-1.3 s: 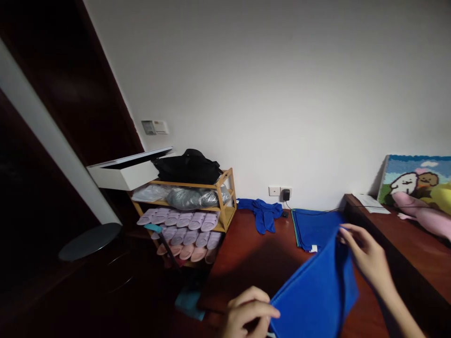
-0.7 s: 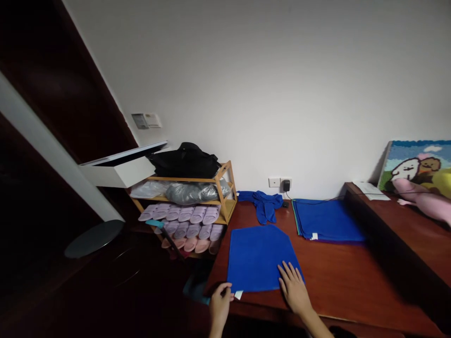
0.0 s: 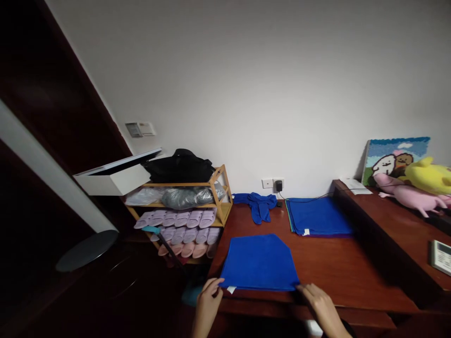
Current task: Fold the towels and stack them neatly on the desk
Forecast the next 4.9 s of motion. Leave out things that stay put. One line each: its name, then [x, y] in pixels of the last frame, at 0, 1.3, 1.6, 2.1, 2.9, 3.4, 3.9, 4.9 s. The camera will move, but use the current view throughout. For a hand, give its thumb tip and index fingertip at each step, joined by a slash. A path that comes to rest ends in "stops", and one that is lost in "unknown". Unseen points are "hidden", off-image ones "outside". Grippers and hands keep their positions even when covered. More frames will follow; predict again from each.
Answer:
blue towel with white tag: [259, 264] [258, 309] [269, 290] [256, 312] [290, 304] [281, 317] [267, 226] [258, 263]
left hand: [221, 286]/[224, 281] [252, 249]/[259, 249] [247, 253]/[253, 256] [240, 258]/[247, 259] [213, 279]/[210, 281] [220, 281]/[214, 282] [219, 231]/[220, 228] [219, 294]/[228, 283]
right hand: [310, 296]/[294, 286] outside outside/[284, 332] outside/[288, 335] [359, 300]/[349, 292] [336, 278]/[337, 283] [305, 229]/[301, 227] [292, 273]/[289, 271]

